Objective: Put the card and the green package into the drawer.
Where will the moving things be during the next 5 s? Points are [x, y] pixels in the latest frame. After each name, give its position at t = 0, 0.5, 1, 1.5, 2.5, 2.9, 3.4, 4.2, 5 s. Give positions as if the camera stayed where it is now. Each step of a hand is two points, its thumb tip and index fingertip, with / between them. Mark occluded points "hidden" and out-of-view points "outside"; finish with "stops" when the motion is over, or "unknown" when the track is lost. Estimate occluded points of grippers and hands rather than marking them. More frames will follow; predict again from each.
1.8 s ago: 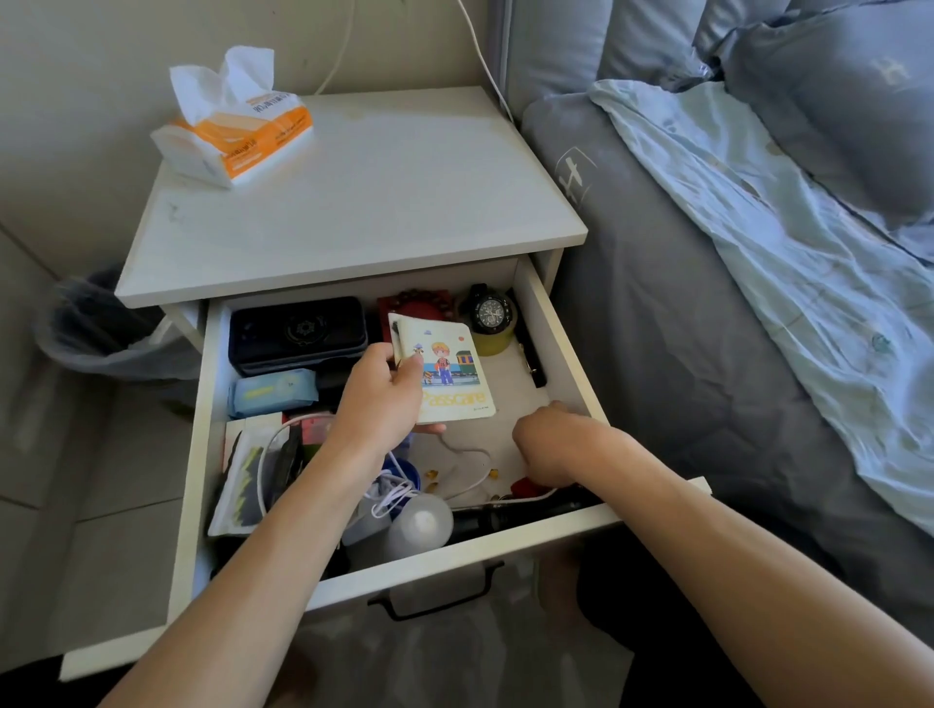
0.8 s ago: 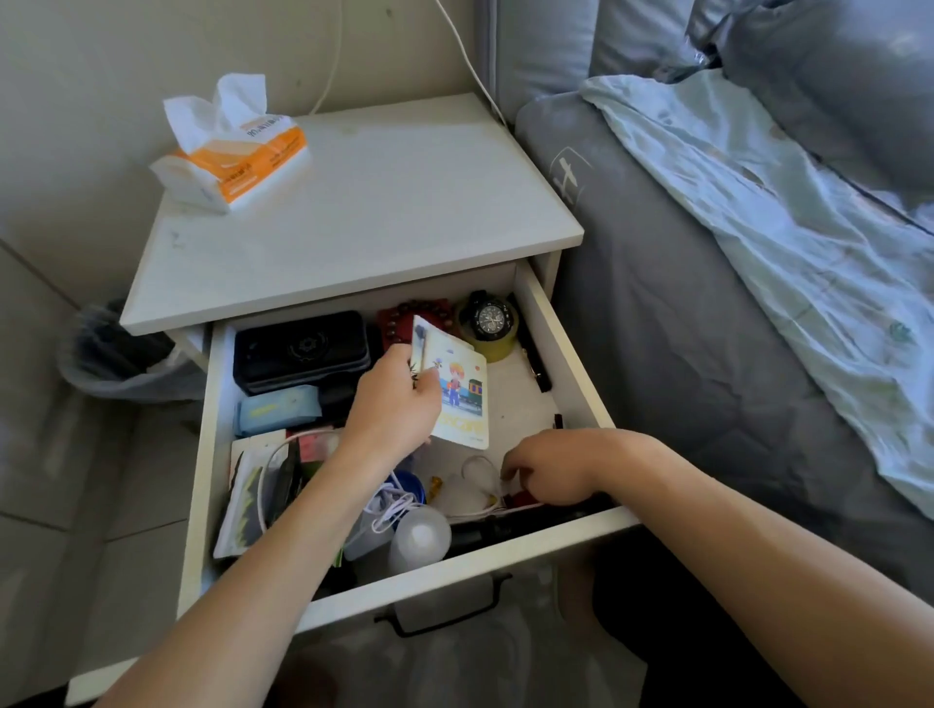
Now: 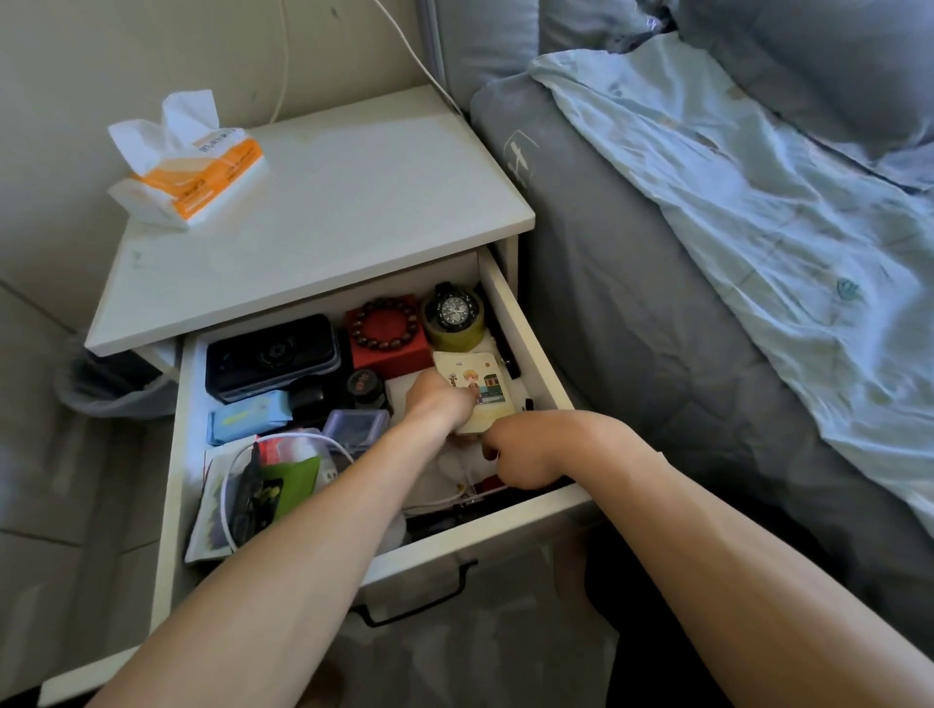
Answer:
green wipes package: [289, 486] [289, 486] [289, 486] [289, 486] [289, 486] [289, 486] [289, 486] [339, 427] [414, 356]
tangled white cable: [430, 501] [430, 501] [430, 501] [430, 501] [430, 501] [430, 501] [355, 487] [391, 494] [400, 491]
left hand: [474, 384]/[460, 381] [453, 381]/[459, 381] [457, 387]/[444, 382] [477, 397]/[462, 381] [500, 424]/[463, 380] [437, 384]/[429, 366] [320, 447]/[324, 416] [278, 449]/[288, 422] [408, 342]/[384, 301]
right hand: [497, 459]/[489, 453] [497, 430]/[495, 409] [510, 377]/[496, 358] [511, 376]/[489, 351] [515, 407]/[503, 390] [502, 388]/[490, 370] [372, 443]/[369, 431] [382, 355]/[384, 359] [472, 367]/[465, 350]

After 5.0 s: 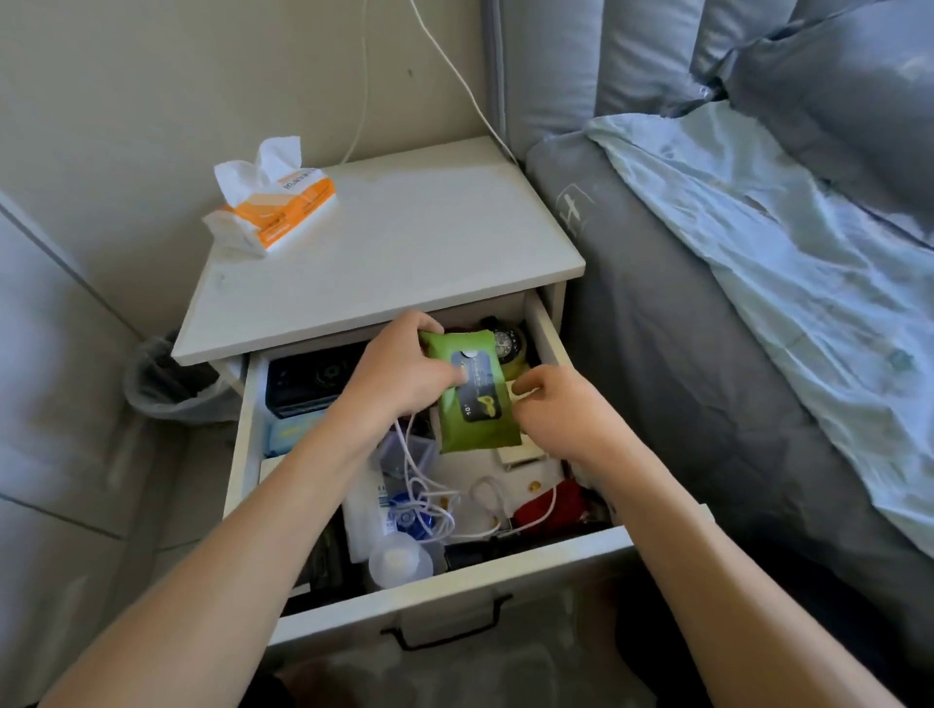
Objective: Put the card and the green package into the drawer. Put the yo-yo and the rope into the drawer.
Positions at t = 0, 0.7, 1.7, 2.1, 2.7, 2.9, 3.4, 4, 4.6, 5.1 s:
green wipes package: [473, 388] [515, 417] [525, 419] [525, 419] [524, 438] stops
black and white packet with yellow marks: [295, 553] [295, 553] [295, 553] [295, 553] [295, 553] [295, 553] [286, 531] [450, 488] [526, 403] [531, 400]
tangled white cable: [429, 507] [429, 507] [429, 507] [429, 507] [432, 506] [403, 480] [403, 480] [398, 498] [457, 521] [457, 521]
left hand: [465, 374]/[447, 334] [493, 400]/[497, 381] [538, 458]/[512, 404] [537, 456]/[519, 397] [397, 428]/[413, 422] [325, 488]/[336, 475] [281, 484]/[275, 482] [384, 455]/[389, 410] [491, 414]/[493, 407] [520, 414]/[505, 389]
right hand: [524, 403]/[517, 386] [590, 378]/[582, 360] [568, 506]/[563, 497] [561, 500]/[553, 495] [457, 455]/[444, 445] [406, 489]/[393, 487] [365, 490]/[354, 488] [470, 425]/[439, 434] [561, 366]/[568, 351] [569, 397]/[569, 377]

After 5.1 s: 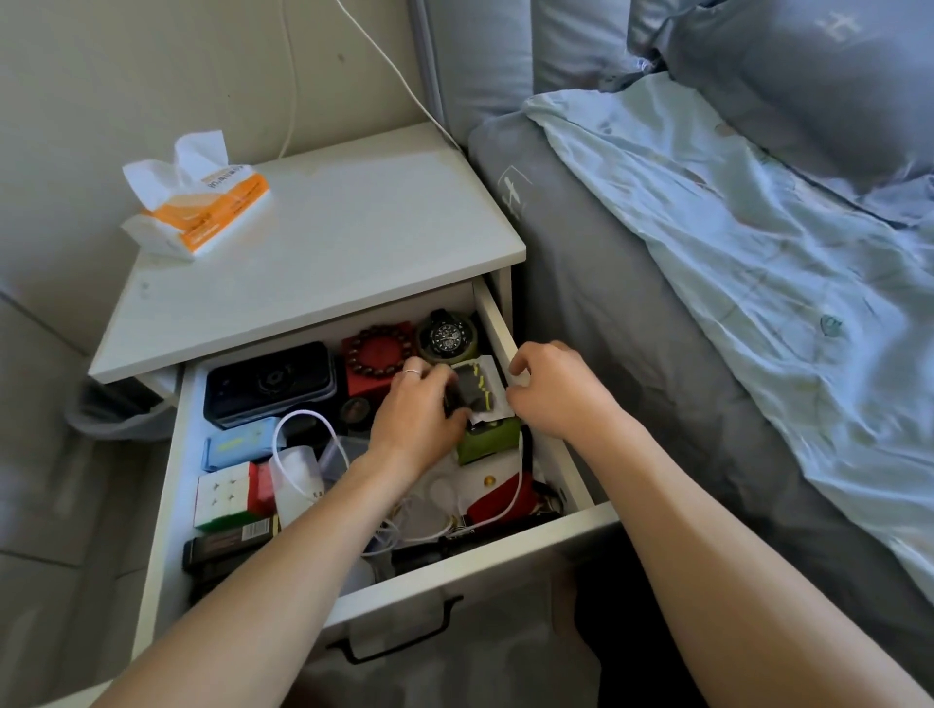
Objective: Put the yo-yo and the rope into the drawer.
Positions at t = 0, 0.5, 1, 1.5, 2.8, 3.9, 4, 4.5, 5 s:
black and white packet with yellow marks: [477, 391] [485, 393] [465, 385] [465, 385] [465, 385] [442, 393] [440, 394] [439, 392] [469, 396]
small clear bluish plastic case: [343, 455] [343, 455] [343, 455] [343, 455] [392, 400] [419, 406] [420, 408] [416, 406] [409, 414]
tangled white cable: [394, 536] [394, 536] [394, 536] [366, 513] [380, 510] stops
left hand: [466, 406]/[450, 381] [489, 415]/[482, 374] [388, 514]/[381, 469] [328, 494]/[348, 498] [371, 417]/[355, 394] [406, 405]/[423, 381] [405, 406]/[422, 382] [407, 416]/[407, 398] [319, 474]/[344, 461]
right hand: [511, 385]/[512, 365] [515, 370]/[502, 357] [452, 433]/[443, 418] [385, 488]/[355, 500] [423, 400]/[406, 376] [429, 424]/[445, 366] [434, 426]/[455, 366] [415, 427]/[454, 367] [383, 458]/[368, 466]

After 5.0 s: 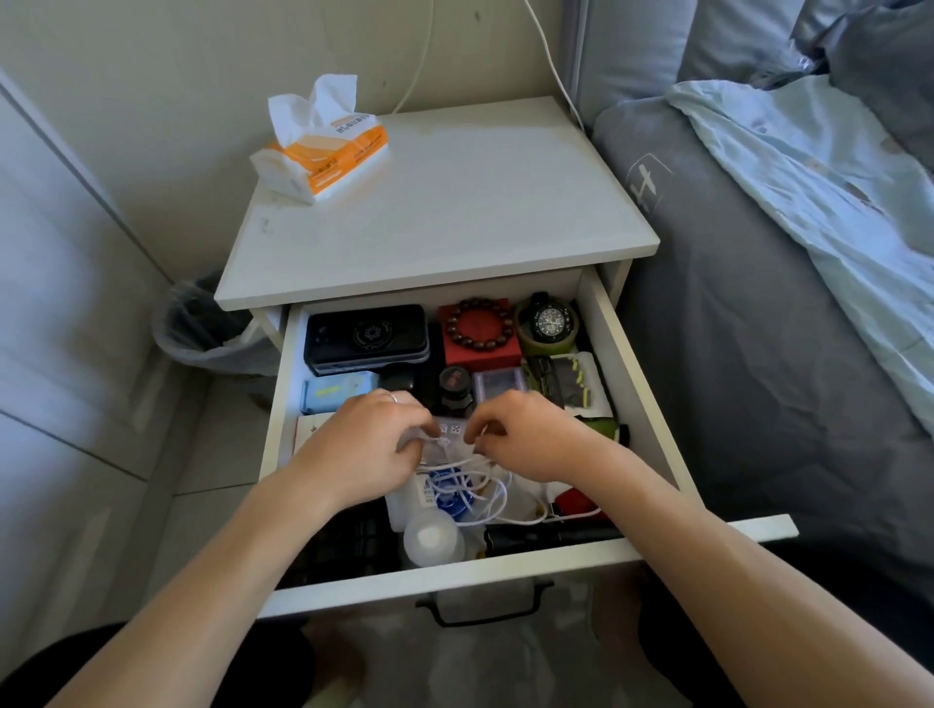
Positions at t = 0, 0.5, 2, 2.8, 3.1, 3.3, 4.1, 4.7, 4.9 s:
black and white packet with yellow marks: [566, 384] [566, 384] [553, 385] [546, 380] [541, 373] stops
clear plastic box of dice: [451, 438] [419, 439] [502, 373] [504, 381] [505, 378] [503, 382] stops
left hand: [416, 437]/[439, 428] [392, 423]/[411, 393] [501, 391]/[497, 364] [496, 396]/[501, 370] [496, 394]/[512, 359] [494, 394]/[514, 362] [490, 396]/[510, 364] stops
right hand: [481, 432]/[462, 437] [463, 460]/[456, 460] [552, 406]/[556, 367] [542, 407]/[548, 370] [522, 401]/[546, 366] [525, 404]/[550, 363] [528, 415]/[559, 369] [531, 402]/[564, 368] [534, 402]/[565, 367]

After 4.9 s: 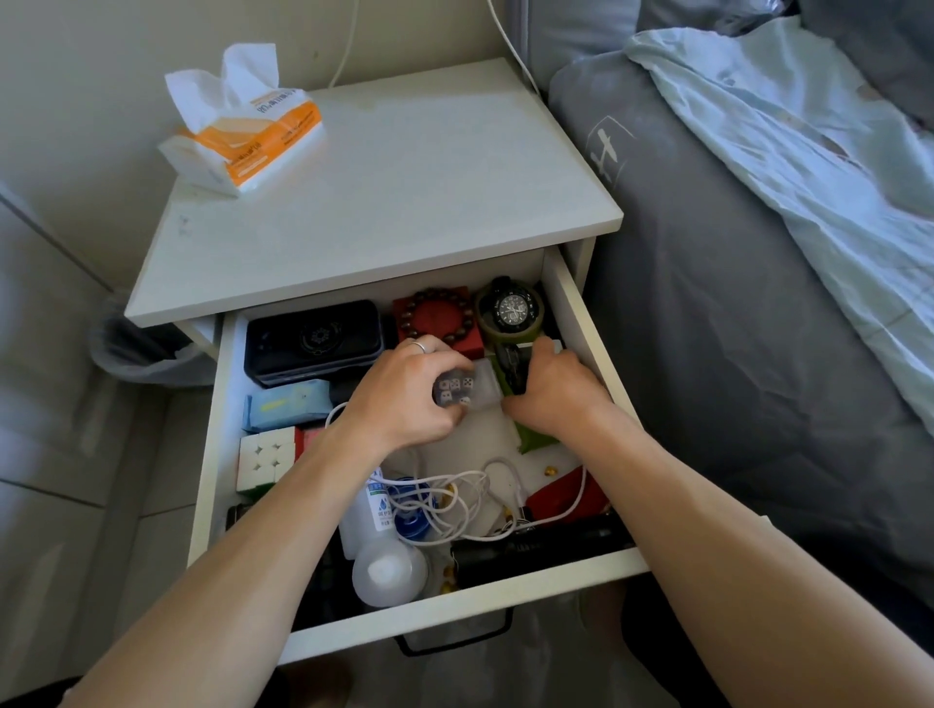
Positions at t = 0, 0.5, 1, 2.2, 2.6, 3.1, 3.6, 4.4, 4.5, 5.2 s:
black and white packet with yellow marks: [520, 365] [542, 371] stops
white bottle with label: [369, 509] [369, 509] [369, 509] [369, 509] [369, 509] [370, 470] [380, 472] [394, 475] [392, 466] [541, 403]
blue yo-yo with string: [410, 514] [410, 514] [410, 514] [410, 514] [410, 514] [410, 514] [410, 514] [410, 514] [410, 514] [442, 485]
tangled white cable: [448, 504] [448, 504] [448, 504] [448, 504] [438, 490] [456, 471] [519, 458] [514, 487] stops
left hand: [460, 403]/[472, 367] [416, 402]/[428, 361] [412, 398]/[428, 360] [453, 388]/[438, 345] [333, 440]/[360, 427] [396, 492]/[358, 395] [428, 477]/[433, 433] [407, 453]/[399, 418] [401, 448]/[394, 412] [456, 472]/[455, 430]
right hand: [506, 399]/[537, 359] [474, 394]/[461, 365] [491, 390]/[477, 369] [492, 387]/[488, 352] [413, 476]/[416, 439] [447, 459]/[431, 452] [546, 442]/[541, 422] [442, 456]/[438, 427] [431, 461]/[436, 424] [552, 434]/[569, 405]

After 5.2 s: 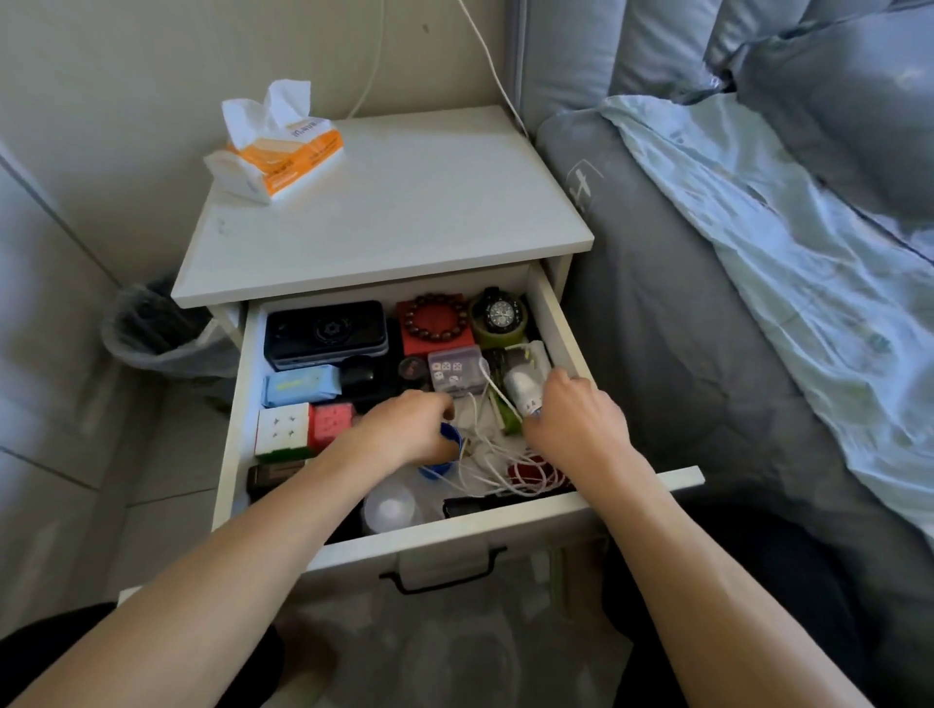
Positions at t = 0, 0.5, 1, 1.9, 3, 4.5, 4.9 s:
white bottle with label: [525, 391] [557, 401] stops
blue yo-yo with string: [441, 450] [432, 378] [263, 446] [225, 445] [237, 417] [205, 504] [213, 497]
left hand: [451, 444]/[450, 410] [395, 378]/[408, 365] [262, 430]/[293, 413] [246, 418]/[269, 397] [255, 390]/[274, 374] [278, 380]/[306, 390] [268, 389]/[293, 398]
right hand: [535, 408]/[550, 386] [448, 417]/[450, 354] [359, 413]/[364, 434] [381, 403]/[380, 388] [343, 436]/[333, 392] [392, 458]/[386, 422] [403, 442]/[396, 403]

